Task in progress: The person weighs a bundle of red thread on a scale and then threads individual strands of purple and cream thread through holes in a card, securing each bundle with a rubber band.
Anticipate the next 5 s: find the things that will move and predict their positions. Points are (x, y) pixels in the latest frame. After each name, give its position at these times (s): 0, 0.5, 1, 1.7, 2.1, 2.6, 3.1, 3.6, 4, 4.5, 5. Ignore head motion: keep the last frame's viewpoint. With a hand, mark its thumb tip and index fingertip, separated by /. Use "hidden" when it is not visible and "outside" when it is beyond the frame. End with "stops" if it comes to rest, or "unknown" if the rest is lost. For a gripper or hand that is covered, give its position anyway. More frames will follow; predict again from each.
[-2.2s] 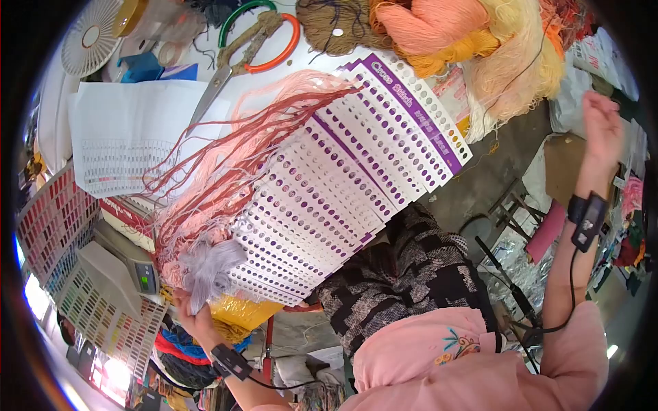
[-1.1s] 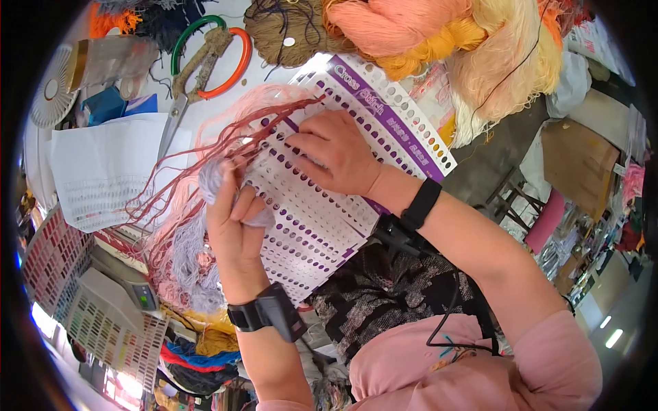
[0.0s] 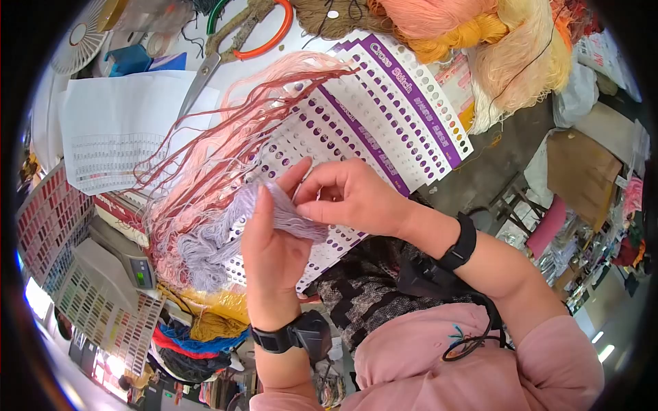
lavender thread skein: (245, 211) (253, 208) (257, 207) (205, 259) (235, 155) (249, 139) (250, 136) (174, 219) (224, 181) (240, 183) (233, 194)
single lavender strand: hidden hidden (320, 212) (404, 108) (438, 69) (435, 68) (325, 95) hidden hidden hidden hidden
single lavender strand: hidden hidden hidden hidden hidden hidden hidden hidden hidden (316, 185) (346, 169)
left hand: (256, 188)/(302, 168) (267, 185)/(315, 166) (279, 184)/(321, 166) (175, 279)/(173, 281) (331, 109)/(335, 106) (331, 106)/(332, 110) (286, 104)/(296, 96) (113, 239)/(117, 230) (248, 177)/(283, 157) (268, 175)/(319, 157) (248, 202)/(260, 199)
right hand: (309, 212)/(304, 207) (327, 216)/(321, 215) (332, 211)/(328, 212) (626, 139)/(625, 136) (362, 94)/(365, 89) (348, 106)/(345, 90) (348, 113)/(344, 101) (342, 117)/(332, 91) (339, 138)/(338, 126) (325, 190)/(322, 192) (420, 156)/(408, 153)

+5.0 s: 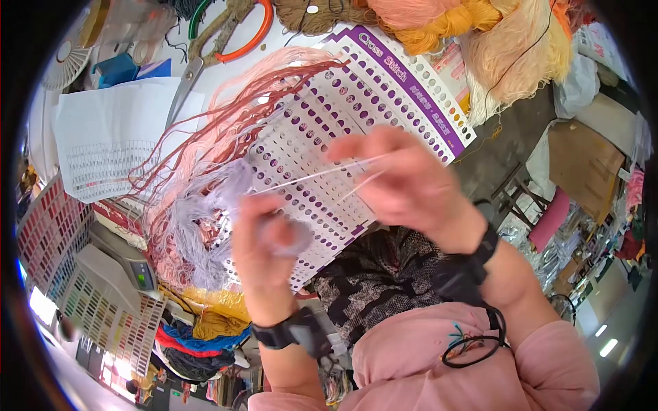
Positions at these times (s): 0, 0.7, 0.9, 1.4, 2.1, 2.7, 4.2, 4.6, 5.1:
lavender thread skein: (216, 200) (237, 128) (243, 125) (238, 121) (182, 208) (231, 172) (253, 121) (268, 111) (182, 213)
single lavender strand: (319, 174) (414, 55) (434, 58) (369, 59) hidden hidden hidden hidden hidden
single lavender strand: hidden hidden hidden hidden hidden (295, 169) (339, 69) (352, 83) hidden
left hand: (231, 207)/(242, 204) (330, 95)/(332, 96) (327, 97)/(329, 101) (274, 97)/(291, 75) (189, 220)/(209, 194) (271, 173)/(300, 159) (317, 77)/(316, 73) (344, 91)/(335, 87) (194, 222)/(214, 198)
right hand: (399, 156)/(386, 154) (351, 82)/(352, 76) (348, 87)/(344, 70) (348, 97)/(341, 88) (337, 107)/(330, 80) (315, 174)/(310, 179) (362, 88)/(355, 68) (366, 82)/(360, 64) (359, 94)/(357, 68)

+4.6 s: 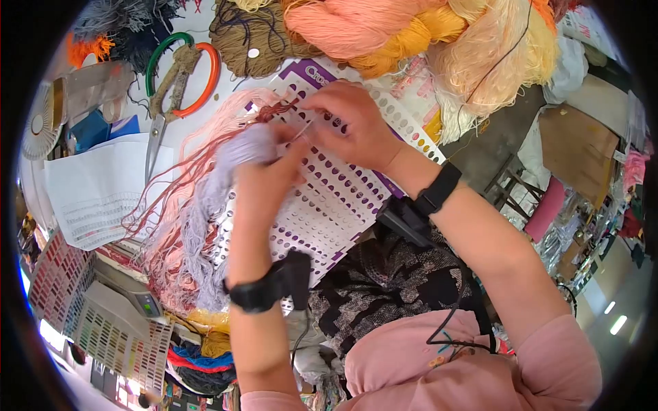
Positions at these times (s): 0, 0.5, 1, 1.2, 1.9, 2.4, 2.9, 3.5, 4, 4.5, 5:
lavender thread skein: (224, 177) (169, 276) (200, 247) (210, 245) (219, 177) (210, 167) (191, 205) (194, 392) outside outside outside
single lavender strand: hidden hidden (272, 224) (291, 209) (389, 75) (405, 84) hidden hidden hidden hidden hidden
left hand: (293, 145)/(288, 136) (182, 280)/(195, 255) (237, 225)/(285, 201) (245, 234)/(261, 225) (317, 130)/(320, 121) (297, 106)/(302, 103) (258, 163)/(267, 161) outside outside outside outside
right hand: (318, 125)/(308, 109) (312, 139)/(305, 114) (296, 229)/(290, 233) (339, 204)/(330, 204) (339, 110)/(335, 94) (331, 121)/(319, 96) (326, 123)/(313, 96) (320, 125)/(297, 103) outside outside outside

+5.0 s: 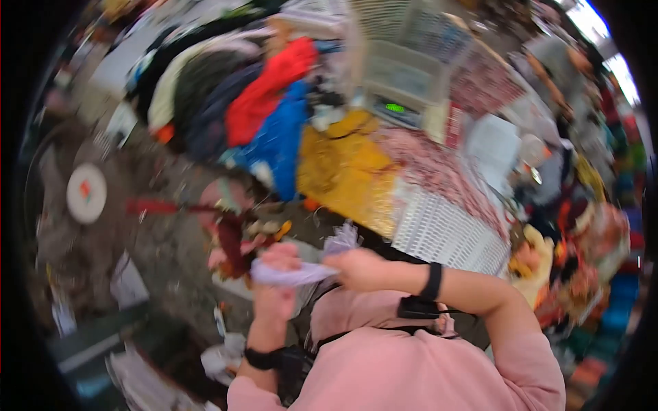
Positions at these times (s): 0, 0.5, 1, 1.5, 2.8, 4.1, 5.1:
lavender thread skein: (306, 271) (288, 271) (199, 270) (239, 252) stops
cream thread skein: (540, 265) (540, 265) (540, 265) (540, 265) (544, 268) (484, 274) (409, 267)
left hand: (263, 255)/(289, 249) (232, 289)/(235, 278) (184, 270)/(179, 267) (318, 237)/(314, 231) (389, 264)/(382, 253) (479, 289)/(490, 257) (398, 266)/(406, 250)
right hand: (338, 285)/(327, 278) (348, 261)/(328, 244) (400, 231)/(398, 217) (436, 269)/(437, 259) (553, 263)/(554, 261) (485, 303)/(488, 292) (459, 277)/(464, 243)

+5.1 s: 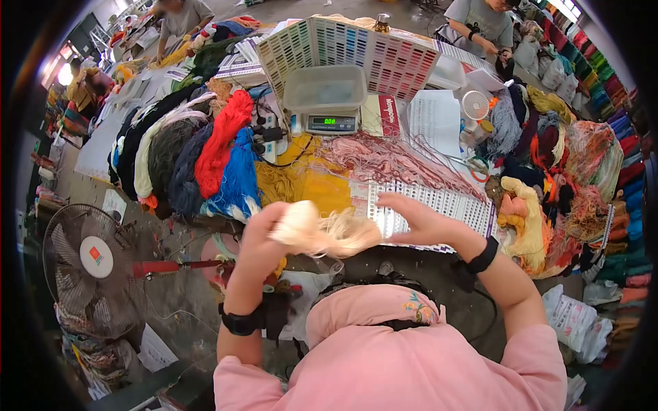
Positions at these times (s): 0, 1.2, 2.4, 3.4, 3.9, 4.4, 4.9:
cream thread skein: (319, 232) (303, 192) (379, 225) (386, 228) (382, 226) (382, 225) (374, 222)
thin bunch of cream strands: hidden hidden hidden (411, 219) (406, 220) (403, 218) (398, 213)
left hand: (297, 229)/(300, 215) (250, 160)/(281, 139) (384, 223)/(397, 217) (385, 217)/(400, 213) (388, 217)/(400, 215) (390, 216)/(398, 213) (375, 209)/(393, 207)
right hand: (389, 234)/(380, 201) (334, 231)/(327, 230) (400, 234)/(396, 237) (408, 229)/(399, 223) (407, 226)/(401, 228) (399, 225)/(394, 227) (394, 221)/(388, 221)

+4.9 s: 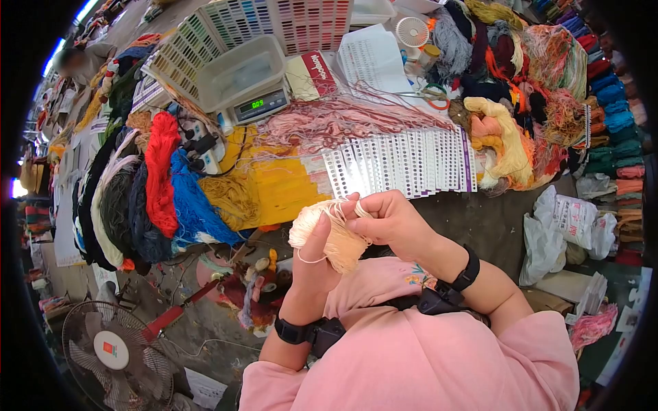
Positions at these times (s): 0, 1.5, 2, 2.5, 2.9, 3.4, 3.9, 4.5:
cream thread skein: (327, 236) (249, 246) (276, 186) (285, 179) (297, 168) (308, 169) (309, 164) (272, 182)
thin bunch of cream strands: (355, 210) (405, 158) (414, 121) (388, 130) (382, 128) (374, 130) (374, 135) (302, 159)
left hand: (325, 215)/(347, 202) (189, 277)/(190, 280) (283, 171)/(290, 169) (253, 131)/(257, 130) (302, 161)/(305, 160) (325, 160)/(324, 160) (315, 153)/(316, 153) (258, 164)/(259, 162)
right hand: (353, 223)/(345, 224) (496, 114)/(499, 117) (375, 146)/(375, 145) (345, 163)/(345, 157) (343, 160)/(344, 152) (333, 160)/(333, 148) (331, 160)/(330, 148) (327, 160)/(329, 145)

